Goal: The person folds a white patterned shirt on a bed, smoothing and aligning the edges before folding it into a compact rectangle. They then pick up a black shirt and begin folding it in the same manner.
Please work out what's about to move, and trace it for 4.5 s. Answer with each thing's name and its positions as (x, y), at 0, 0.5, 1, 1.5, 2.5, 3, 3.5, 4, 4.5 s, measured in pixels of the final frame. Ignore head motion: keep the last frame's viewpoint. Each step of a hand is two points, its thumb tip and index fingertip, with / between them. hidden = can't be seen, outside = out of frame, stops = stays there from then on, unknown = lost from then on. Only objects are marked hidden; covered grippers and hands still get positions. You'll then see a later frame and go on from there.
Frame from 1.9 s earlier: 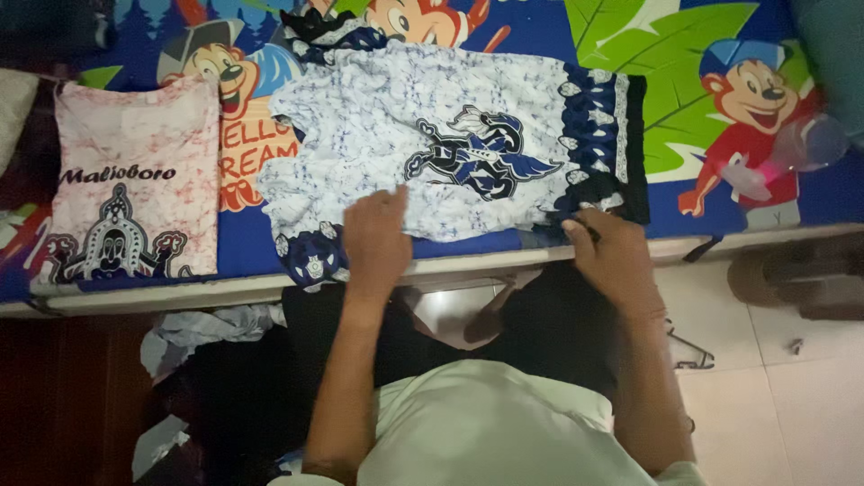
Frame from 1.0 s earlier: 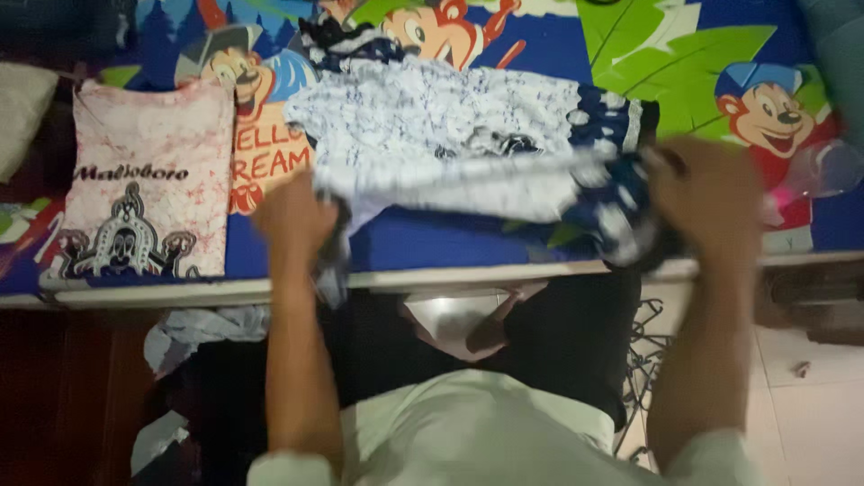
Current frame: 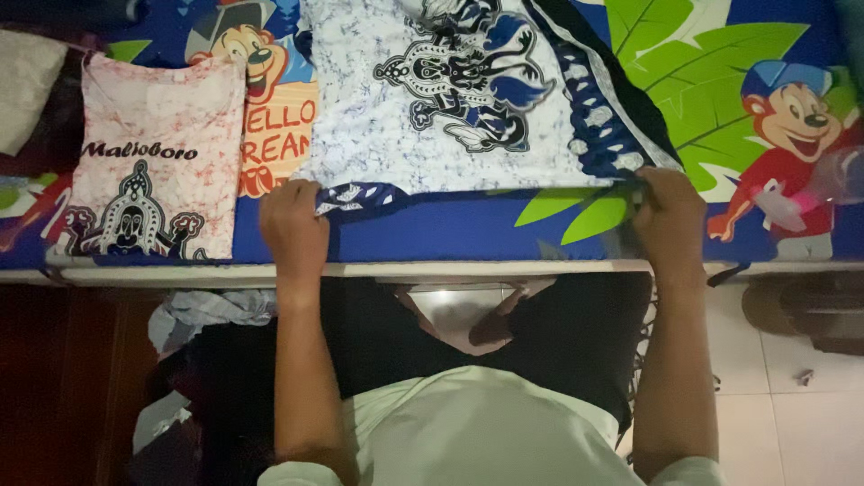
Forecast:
white and blue patterned shirt: (466, 92) (456, 111) (460, 103) (455, 134) (476, 107) (466, 94) (445, 95) (409, 90) (395, 90)
left hand: (316, 212)/(319, 189) (308, 197)/(276, 191) (330, 189)/(289, 163) (378, 79)/(327, 40) (487, 81)/(472, 54) (328, 119)/(311, 114) (312, 113)/(319, 108) (240, 129)/(235, 116) (287, 149)/(283, 147)
right hand: (646, 196)/(642, 178) (623, 199)/(657, 189) (639, 212)/(664, 216) (595, 61)/(603, 56) outside (329, 51)/(315, 29) outside outside outside

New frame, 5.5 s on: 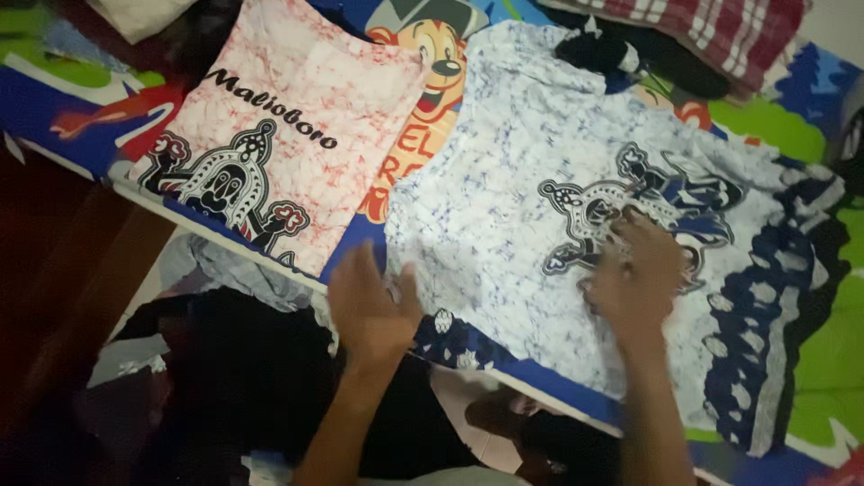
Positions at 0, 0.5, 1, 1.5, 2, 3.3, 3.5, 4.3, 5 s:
white and blue patterned shirt: (607, 232) (624, 231) (645, 259) (659, 277) (662, 257) (633, 253) (641, 248) (638, 235) (627, 264)
left hand: (412, 266)/(375, 245) (390, 301)/(388, 294) (390, 318)/(384, 300) (485, 258)/(464, 220) (620, 334)/(605, 278) (663, 269)/(667, 216) (662, 269)/(663, 214) (655, 261)/(644, 209) (650, 169)/(684, 119)
right hand: (610, 249)/(621, 235) (778, 408)/(798, 417) (791, 473)/(802, 482) (844, 408)/(859, 413) (862, 405)/outside (856, 168)/outside outside outside/(643, 4) (807, 191)/(807, 173)

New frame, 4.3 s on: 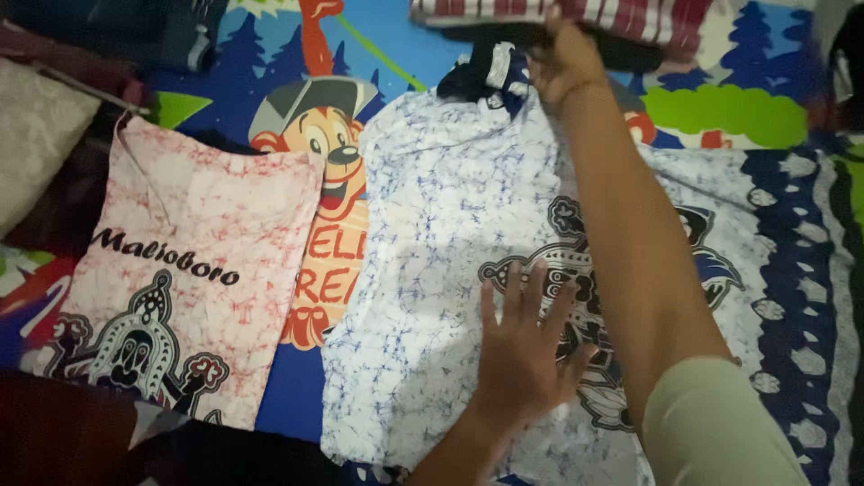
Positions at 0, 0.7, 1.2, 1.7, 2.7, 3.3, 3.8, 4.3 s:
white and blue patterned shirt: (581, 290) (574, 314) (560, 296) (577, 298) (582, 292) (558, 307) (560, 292) (576, 307)
left hand: (588, 345)/(565, 283) (576, 215)/(597, 155) (587, 115)/(603, 98) (411, 129)/(399, 123) (408, 56)/(403, 58) (552, 124)/(558, 97) (604, 206)/(590, 143) (560, 312)/(554, 260)
right hand: (551, 5)/(539, 16) (768, 195)/(764, 173) (818, 156)/(818, 137) (817, 180)/(823, 159) (832, 167)/(834, 168) outside (858, 123)/(858, 117) (682, 312)/(683, 300)

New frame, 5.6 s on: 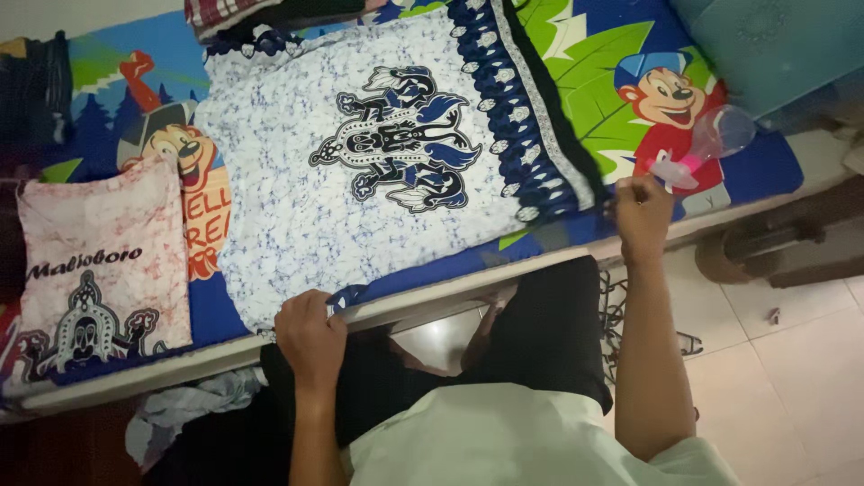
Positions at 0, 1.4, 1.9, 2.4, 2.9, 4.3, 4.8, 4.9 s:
white and blue patterned shirt: (391, 155) (395, 154) (378, 173) (333, 166) (325, 170) (322, 167) (334, 164) (339, 159)
left hand: (327, 315)/(327, 297) (276, 278)/(240, 277) (287, 267)/(274, 246) (294, 249)/(243, 227) (289, 259)/(226, 249) (305, 260)/(265, 241) (291, 220)/(254, 193) (291, 221)/(253, 194)
right hand: (619, 184)/(617, 190) (558, 217)/(575, 197) (403, 231)/(399, 200) (485, 188)/(482, 172) (274, 245)/(239, 229) (192, 239)/(191, 237) (329, 183)/(316, 156) (387, 148)/(393, 114)

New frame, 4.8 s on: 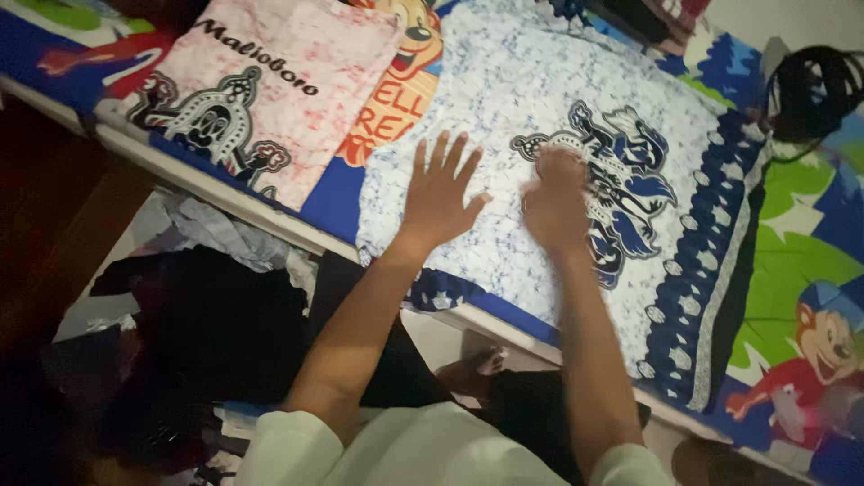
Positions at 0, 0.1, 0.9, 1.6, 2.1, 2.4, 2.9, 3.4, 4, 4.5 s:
white and blue patterned shirt: (567, 182) (570, 179) (587, 190) (600, 199) (602, 206) (609, 204) (605, 205) (599, 208) (592, 198) (599, 195)
left hand: (487, 198)/(478, 148) (486, 199)/(477, 149) (486, 202)/(483, 157) (590, 309)/(604, 261) (591, 309)/(602, 260) (591, 307)/(601, 259) (590, 306)/(600, 259) (608, 325)/(606, 255) (612, 323)/(601, 248) (615, 322)/(601, 244)
right hand: (534, 186)/(544, 153) (608, 198)/(642, 175) (629, 306)/(675, 286) (745, 382)/(770, 379) (749, 394)/(749, 412) (727, 398)/(746, 374) (756, 432)/(742, 412) (690, 336)/(717, 312) (739, 261)/(766, 235) (680, 196)/(696, 187)

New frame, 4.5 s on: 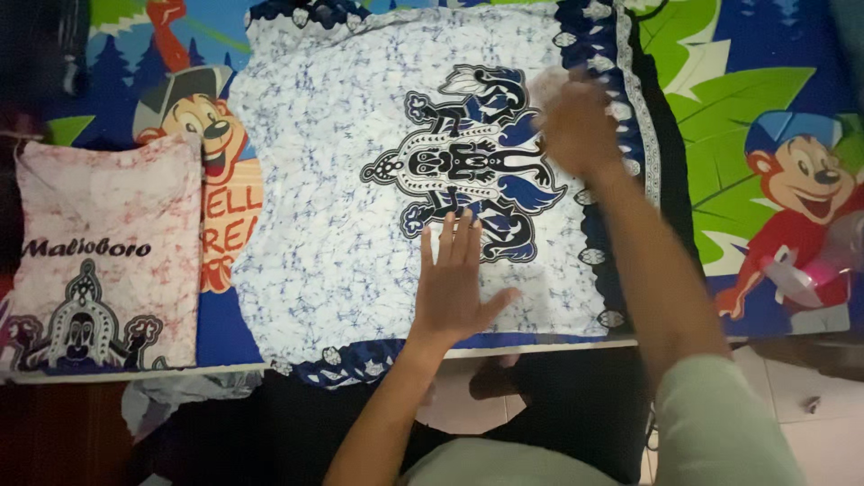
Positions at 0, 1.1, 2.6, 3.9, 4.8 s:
white and blue patterned shirt: (452, 173) (453, 180) (458, 186) (466, 146) (456, 142)
left hand: (520, 291)/(471, 223) (422, 274)/(399, 228) (282, 385)/(279, 368) (253, 200)/(240, 203) (240, 255)/(237, 250)
right hand: (540, 122)/(553, 103) (448, 264)/(448, 223) (695, 307)/(694, 304) (686, 204)/(719, 166) (682, 235)/(705, 182)

